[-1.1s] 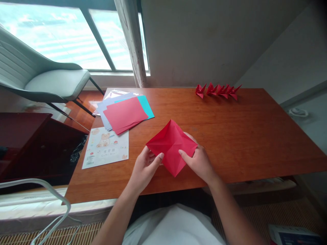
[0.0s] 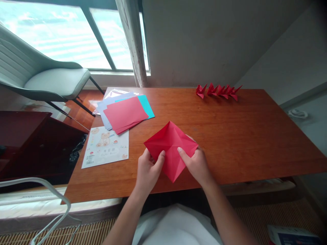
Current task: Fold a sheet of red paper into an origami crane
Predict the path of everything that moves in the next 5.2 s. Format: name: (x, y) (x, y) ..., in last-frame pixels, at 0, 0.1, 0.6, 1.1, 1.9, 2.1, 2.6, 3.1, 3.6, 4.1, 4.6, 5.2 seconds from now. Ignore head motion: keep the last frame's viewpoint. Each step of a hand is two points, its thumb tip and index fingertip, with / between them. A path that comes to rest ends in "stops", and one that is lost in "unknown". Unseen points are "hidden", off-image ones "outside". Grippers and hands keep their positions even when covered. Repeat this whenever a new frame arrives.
creased red origami paper: (171, 148) (171, 148) (172, 152) (174, 154) (168, 148) (170, 149) (174, 149) (175, 148) (175, 149) (174, 149) stops
left hand: (166, 152)/(163, 150) (163, 149)/(161, 147) (163, 149)/(162, 142) (163, 150)/(161, 142) (156, 146)/(156, 141) (158, 146)/(157, 140) (162, 148)/(162, 141) (165, 149)/(165, 141) (165, 149)/(164, 140) (154, 155)/(155, 140) (156, 157)/(156, 140) (153, 152)/(153, 139)
right hand: (180, 148)/(181, 136) (180, 147)/(179, 139) (184, 144)/(180, 132) (175, 130)/(171, 124) (193, 154)/(189, 126) (191, 159)/(185, 131) (188, 164)/(185, 131) (185, 159)/(183, 133) (185, 159)/(182, 135) (184, 158)/(181, 134) (183, 158)/(179, 136) (183, 159)/(178, 137)

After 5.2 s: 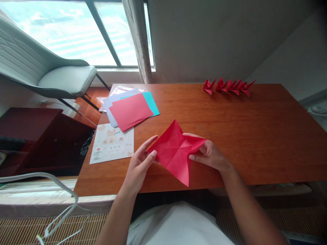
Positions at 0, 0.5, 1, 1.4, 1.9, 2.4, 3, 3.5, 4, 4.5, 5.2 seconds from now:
left hand: (158, 151)/(157, 137) (157, 150)/(155, 138) (155, 150)/(155, 140) (153, 152)/(153, 141) (159, 160)/(165, 142) (165, 166)/(168, 142) (177, 171)/(170, 141) (178, 162)/(170, 140) (175, 158)/(171, 139) (172, 157)/(173, 140) (172, 156)/(170, 138)
right hand: (188, 158)/(183, 136) (190, 159)/(185, 134) (191, 157)/(188, 134) (190, 156)/(186, 134) (189, 159)/(184, 137) (190, 159)/(186, 138) (192, 158)/(186, 136) (192, 159)/(186, 135) (188, 154)/(185, 134) (185, 155)/(182, 135) (182, 152)/(181, 135)

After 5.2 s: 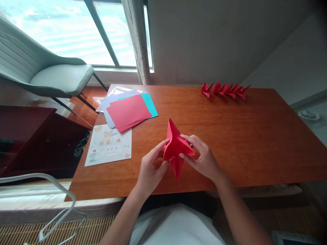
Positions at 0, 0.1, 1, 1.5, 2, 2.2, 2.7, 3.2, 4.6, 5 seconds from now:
creased red origami paper: (176, 148) (176, 148) (176, 145) (177, 146) (177, 147) (177, 148) (177, 149) (178, 150) (174, 143) (170, 143)
right hand: (180, 154)/(179, 137) (181, 154)/(180, 137) (188, 152)/(189, 135) (191, 151)/(190, 135) (188, 153)/(186, 138) (186, 154)/(183, 139) (185, 156)/(184, 139) (186, 156)/(185, 138) (175, 136)/(178, 133) (172, 139)/(175, 129)

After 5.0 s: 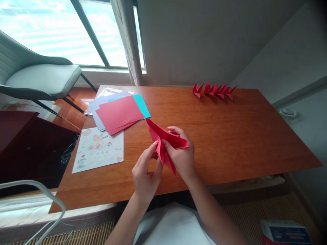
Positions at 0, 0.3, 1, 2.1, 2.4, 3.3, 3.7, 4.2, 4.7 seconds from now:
creased red origami paper: (163, 144) (163, 142) (162, 143) (163, 141) (164, 143) (158, 151) (159, 149) (168, 145) (168, 145)
left hand: (161, 159)/(158, 144) (161, 159)/(155, 144) (160, 160)/(155, 147) (159, 159)/(155, 145) (153, 159)/(147, 142) (146, 135)/(146, 128) (143, 135)/(145, 127) (160, 165)/(156, 146) (162, 162)/(160, 145)
right hand: (164, 140)/(168, 129) (164, 138)/(168, 129) (162, 137)/(166, 128) (165, 135)/(171, 123) (166, 135)/(172, 123) (160, 143)/(165, 126) (160, 141)/(166, 126) (168, 136)/(175, 123) (168, 137)/(173, 125)

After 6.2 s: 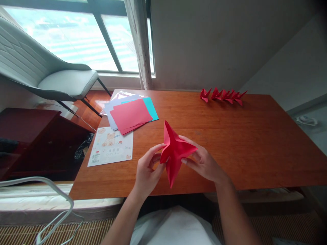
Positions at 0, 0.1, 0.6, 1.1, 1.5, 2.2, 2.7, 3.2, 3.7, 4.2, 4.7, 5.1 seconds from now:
creased red origami paper: (174, 150) (174, 151) (175, 153) (174, 155) (173, 159) (174, 152) (173, 152) (174, 152) (174, 154) (175, 156) stops
left hand: (167, 160)/(165, 146) (167, 160)/(165, 146) (168, 161)/(168, 147) (168, 161)/(169, 153) (170, 161)/(169, 156) (166, 157)/(169, 154) (165, 155)/(168, 156) (166, 156)/(169, 154) (167, 157)/(171, 157) (169, 158)/(173, 159) stops
right hand: (182, 160)/(178, 139) (182, 160)/(178, 139) (181, 158)/(178, 142) (181, 161)/(178, 143) (180, 166)/(177, 147) (192, 145)/(187, 143) (193, 147)/(190, 153) (197, 145)/(193, 153) (188, 158)/(188, 155) (188, 159)/(185, 149) (184, 162)/(182, 147) (184, 165)/(181, 146)

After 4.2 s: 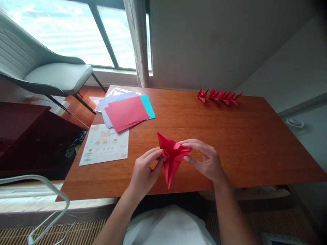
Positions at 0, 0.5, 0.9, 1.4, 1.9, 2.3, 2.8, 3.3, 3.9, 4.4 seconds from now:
creased red origami paper: (171, 155) (173, 156) (173, 156) (173, 157) (173, 157) (174, 158) (174, 161) stops
left hand: (165, 157)/(169, 158) (166, 158)/(170, 157) (165, 157)/(169, 158) (166, 158)/(170, 157) (166, 160)/(170, 158) (168, 164)/(169, 152) (166, 163)/(167, 158) (163, 171)/(169, 153) (165, 168)/(168, 153) (168, 170)/(169, 153)
right hand: (184, 158)/(182, 148) (181, 161)/(179, 146) (180, 165)/(178, 145) (179, 165)/(177, 147) (181, 161)/(179, 151) (180, 162)/(179, 150) (181, 160)/(179, 155) (179, 154)/(178, 154) (180, 151)/(180, 156) (179, 151)/(179, 155)

